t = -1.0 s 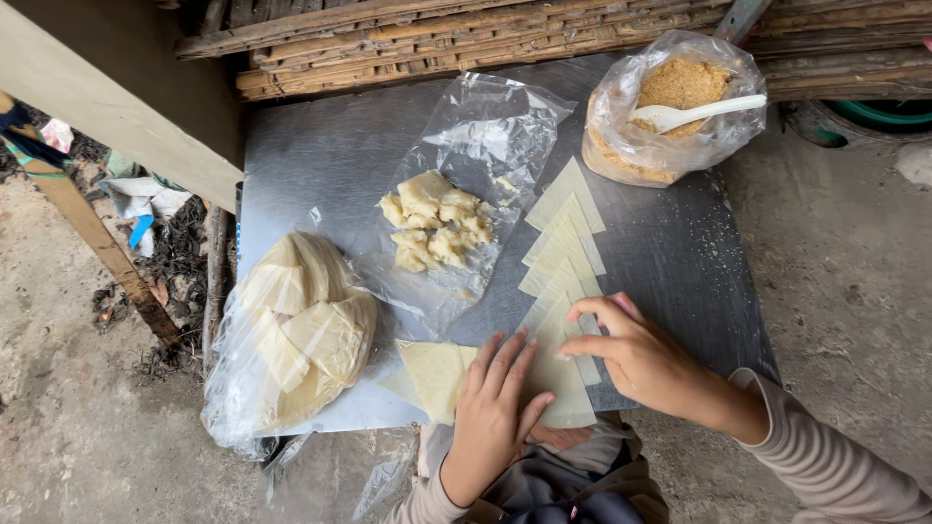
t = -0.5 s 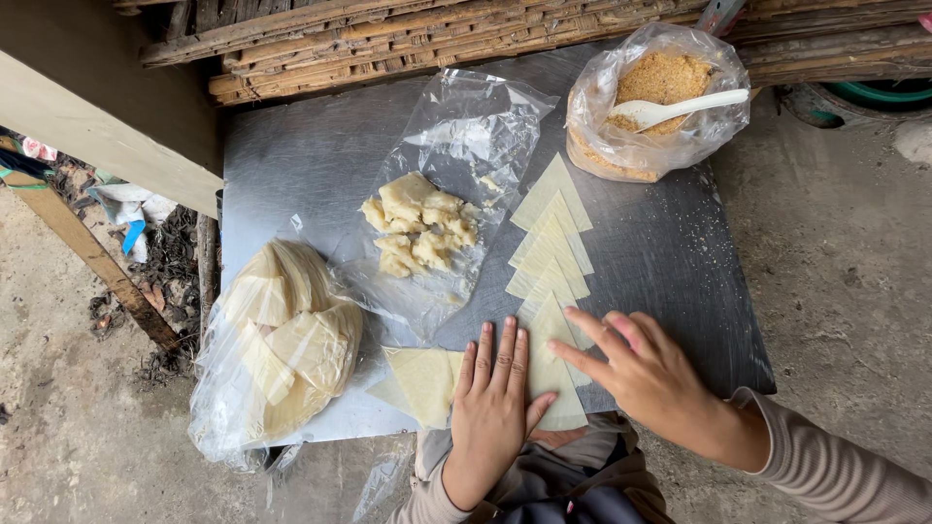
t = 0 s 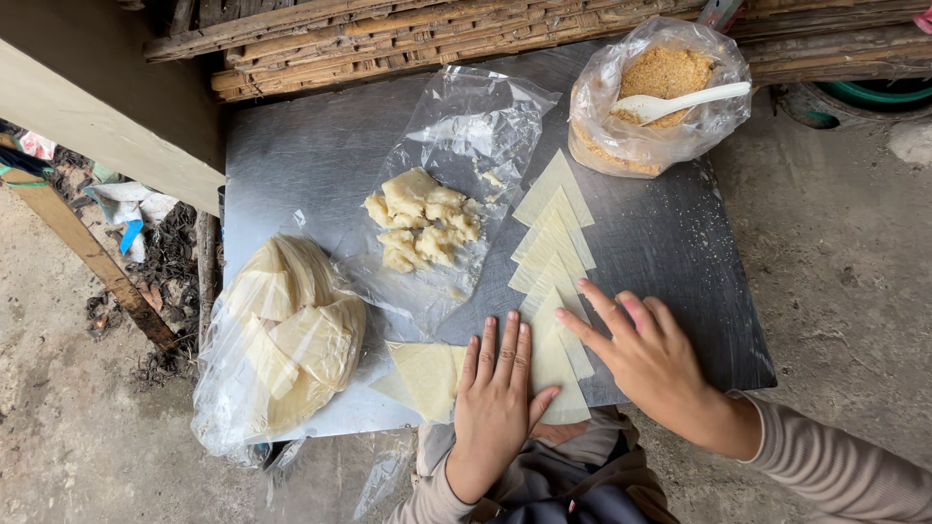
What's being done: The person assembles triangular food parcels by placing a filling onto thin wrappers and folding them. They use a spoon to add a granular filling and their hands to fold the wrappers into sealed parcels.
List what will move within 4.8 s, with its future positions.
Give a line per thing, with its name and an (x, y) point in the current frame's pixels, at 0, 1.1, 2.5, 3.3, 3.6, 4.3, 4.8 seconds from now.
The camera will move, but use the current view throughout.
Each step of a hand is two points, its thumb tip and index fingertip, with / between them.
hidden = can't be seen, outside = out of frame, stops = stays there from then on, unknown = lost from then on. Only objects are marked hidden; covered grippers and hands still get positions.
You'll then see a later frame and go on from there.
left hand: (559, 388)/(521, 323) (558, 385)/(518, 321) (553, 380)/(522, 322) (551, 380)/(520, 321) (549, 381)/(517, 322) (556, 336)/(522, 283) (538, 328)/(523, 285)
right hand: (609, 337)/(563, 310) (624, 300)/(568, 269) (589, 283)/(550, 297) (599, 323)/(540, 298) (613, 269)/(569, 238) (587, 263)/(539, 230) (604, 274)/(541, 253)

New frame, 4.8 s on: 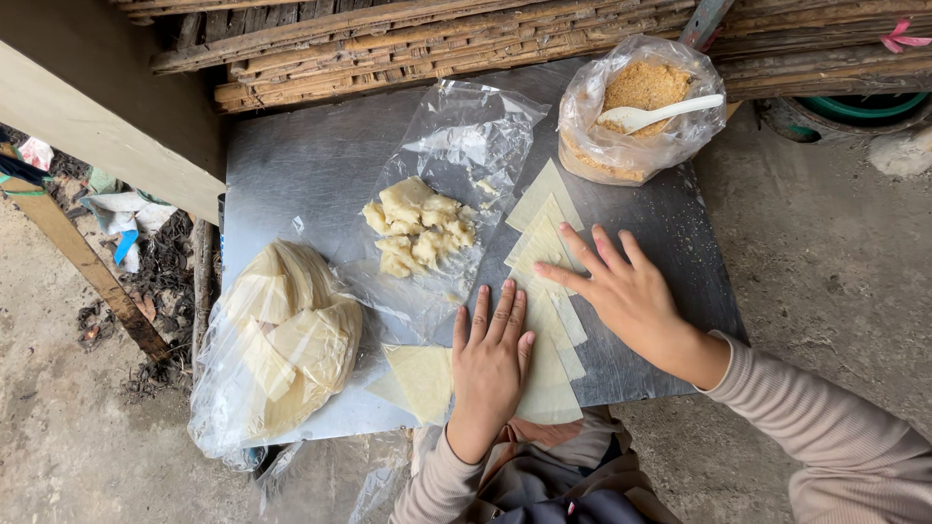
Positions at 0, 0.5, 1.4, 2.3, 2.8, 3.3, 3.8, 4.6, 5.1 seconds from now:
small dab of pale filling: hidden hidden hidden (461, 216) (437, 217) (538, 223) (550, 174) (565, 159) (551, 172)
left hand: (533, 332)/(518, 290) (508, 332)/(519, 290) (506, 333)/(519, 292) (512, 338)/(518, 303) (512, 340)/(517, 303) (516, 329)/(519, 293) (506, 263)/(524, 214) stops
right hand: (596, 279)/(536, 258) (595, 261)/(540, 223) (590, 226)/(556, 192) (482, 268)/(460, 250) (467, 264)/(438, 257) (575, 225)/(538, 221) (576, 197)/(551, 169) (589, 194)/(572, 162) (591, 200)/(556, 168)

